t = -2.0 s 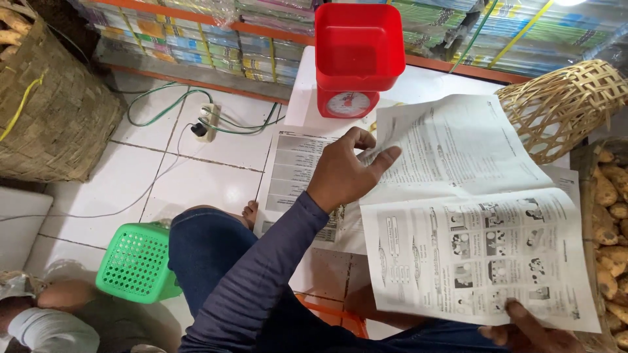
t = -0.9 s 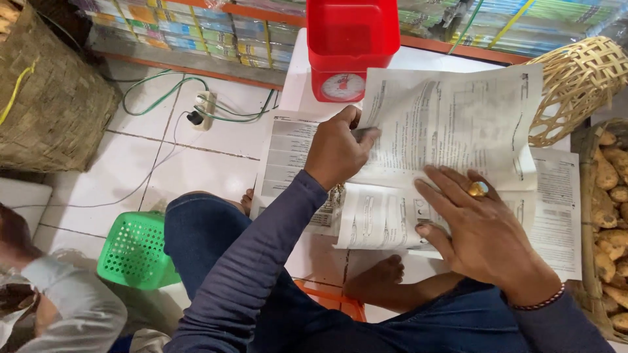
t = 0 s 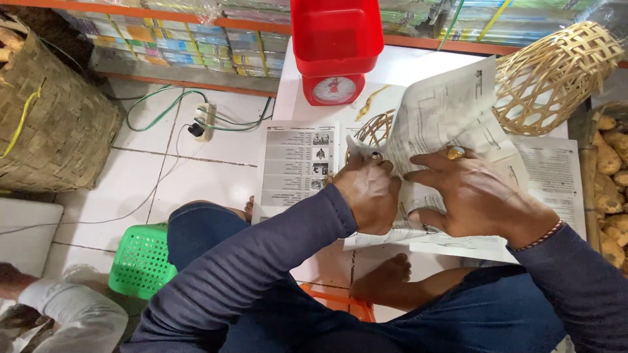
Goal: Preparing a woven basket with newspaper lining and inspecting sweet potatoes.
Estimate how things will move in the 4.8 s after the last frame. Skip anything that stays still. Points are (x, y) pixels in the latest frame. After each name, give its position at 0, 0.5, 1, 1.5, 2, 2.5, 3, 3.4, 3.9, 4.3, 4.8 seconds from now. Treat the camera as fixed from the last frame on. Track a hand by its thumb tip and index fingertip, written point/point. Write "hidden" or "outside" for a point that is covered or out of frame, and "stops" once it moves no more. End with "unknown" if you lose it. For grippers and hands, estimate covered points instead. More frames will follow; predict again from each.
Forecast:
printed paper sheet: (442, 152) (421, 159) (407, 163) (402, 174) (407, 171) (408, 169) (405, 177) (404, 175) (406, 176) (410, 177) (414, 171)
small woven bamboo basket: (388, 157) (388, 157) (397, 157) (409, 152) (412, 151) (410, 151) (412, 149) (414, 150) (415, 152) (413, 153) (416, 143)
left hand: (389, 211)/(391, 190) (402, 213)/(381, 187) (371, 141)/(371, 141) (363, 140)/(360, 144) (362, 141)/(353, 138) (361, 140)/(353, 136) (368, 123)/(365, 117) (362, 119)/(364, 121) (364, 125)/(364, 121) (373, 123)/(366, 122) (359, 140)/(358, 148)
right hand: (414, 220)/(407, 179) (414, 206)/(411, 174) (403, 198)/(399, 175) (419, 180)/(418, 171) (394, 192)/(382, 168) (387, 193)/(375, 161) (389, 189)/(401, 188) (390, 195)/(381, 187) (387, 195)/(375, 181) (394, 196)/(386, 185) (414, 191)/(414, 171)

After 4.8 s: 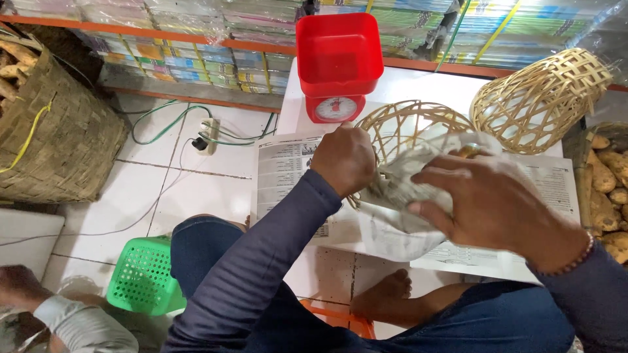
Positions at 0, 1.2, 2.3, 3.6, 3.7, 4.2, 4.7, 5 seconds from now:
printed paper sheet: (412, 186) (425, 180) (429, 176) (433, 173) (430, 175) (428, 183) (425, 191) (424, 189)
small woven bamboo basket: (414, 160) (405, 199) (414, 197) (414, 195) (414, 196) (411, 196) (409, 191) (408, 186)
left hand: (359, 156)/(358, 163) (394, 170)/(386, 130) (382, 142)/(390, 125) (385, 141)/(394, 127) (386, 141)/(395, 127) (386, 141)/(400, 131) (385, 157)/(372, 131) (396, 137)/(400, 116)
right hand: (412, 206)/(412, 186) (446, 236)/(430, 240) (403, 229)/(388, 217) (399, 214)/(397, 218) (405, 217)/(403, 222) (415, 236)/(422, 239) (438, 160)/(456, 119) (446, 162)/(452, 139)

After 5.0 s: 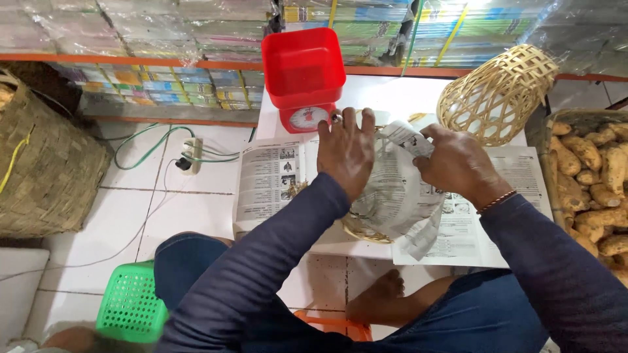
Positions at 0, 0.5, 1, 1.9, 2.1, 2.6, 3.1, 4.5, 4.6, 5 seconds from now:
printed paper sheet: (397, 186) (405, 183) (463, 142) (442, 128) (437, 126) (433, 115) (429, 110) (382, 161) stops
small woven bamboo basket: (383, 184) (377, 178) (446, 128) (434, 113) (436, 111) (431, 96) (428, 89) (360, 171) stops
left hand: (365, 139)/(367, 119) (392, 186)/(397, 181) (363, 239)/(346, 206) (358, 266)/(360, 225) (364, 261)/(374, 229) (367, 247)/(380, 226) (397, 279)/(400, 236) (361, 229)/(378, 201) (360, 232)/(380, 202) (364, 235)/(386, 202)
right hand: (416, 158)/(419, 137) (427, 158)/(426, 143) (515, 141)/(510, 127) (480, 118)/(486, 113) (480, 115)/(489, 109) (474, 106)/(479, 102) (469, 107)/(472, 104) (467, 267)/(459, 240) (465, 267)/(458, 246) (464, 266)/(459, 256)

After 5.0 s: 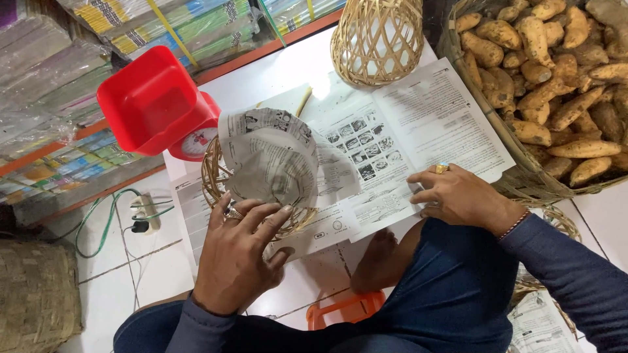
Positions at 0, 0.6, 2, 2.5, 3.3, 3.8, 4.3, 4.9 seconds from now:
printed paper sheet: (399, 147) (399, 147) (400, 146) (400, 143) (412, 144) stops
left hand: (287, 249)/(290, 209) (396, 243)/(390, 225) (386, 218)/(384, 210) (374, 205)/(380, 198) (399, 205)/(397, 197) (394, 197)/(402, 195) (400, 202)/(403, 199) (402, 204)/(400, 199)
right hand: (420, 213)/(413, 205) (416, 205)/(414, 207) (414, 198)/(428, 201) (463, 171)/(460, 169) (415, 199)/(407, 191) (416, 197)/(408, 185) (413, 201)/(408, 191) (413, 203)/(410, 201)

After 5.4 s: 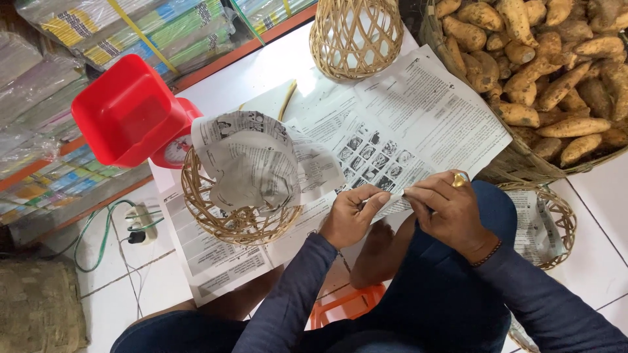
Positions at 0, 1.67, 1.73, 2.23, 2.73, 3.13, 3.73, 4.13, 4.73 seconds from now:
printed paper sheet: (253, 164) (253, 164) (253, 164) (253, 164) (253, 164) (253, 164) (268, 160) hidden hidden
small woven bamboo basket: (241, 188) (241, 188) (241, 188) (241, 188) (241, 188) (241, 188) (266, 172) hidden hidden
printed paper sheet: (397, 135) (407, 145) (416, 146) (414, 162) (411, 187) (371, 215) (416, 260) (316, 203) (305, 188)
left hand: (386, 194)/(391, 199) (391, 232)/(388, 221) (385, 231)/(386, 220) (395, 251)/(351, 232) (301, 332)/(279, 337) (178, 196)/(171, 184) (227, 209)/(225, 207) (245, 211)/(244, 205) (246, 211)/(253, 206)
right hand: (407, 195)/(404, 194) (472, 169)/(459, 156) (489, 172)/(477, 150) unknown

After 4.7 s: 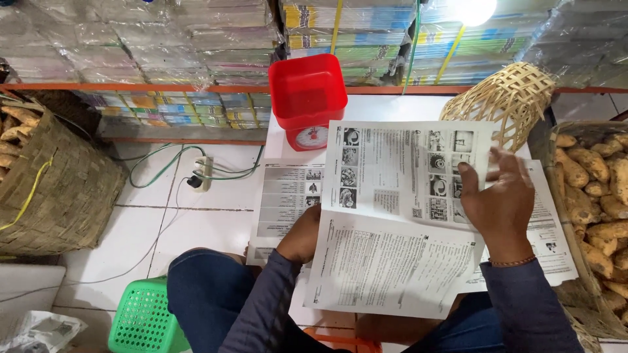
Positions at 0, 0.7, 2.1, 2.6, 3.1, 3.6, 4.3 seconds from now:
small woven bamboo basket: hidden hidden (397, 187) (391, 194) (389, 200) stops
printed paper sheet: (400, 218) (399, 219) (396, 210) (386, 214) (381, 219) (382, 216) (385, 211)
left hand: (356, 209)/(352, 209) (350, 205)/(349, 217) (377, 224)/(379, 214) (370, 200)/(360, 192) (349, 200)/(332, 184) (344, 192)/(338, 191) (354, 198)/(337, 208)
right hand: (463, 166)/(492, 150) (390, 211)/(396, 186) (386, 223)/(387, 207) (385, 223)/(389, 212) (366, 177)/(367, 173) (382, 173)/(383, 161) (361, 219)/(350, 196)

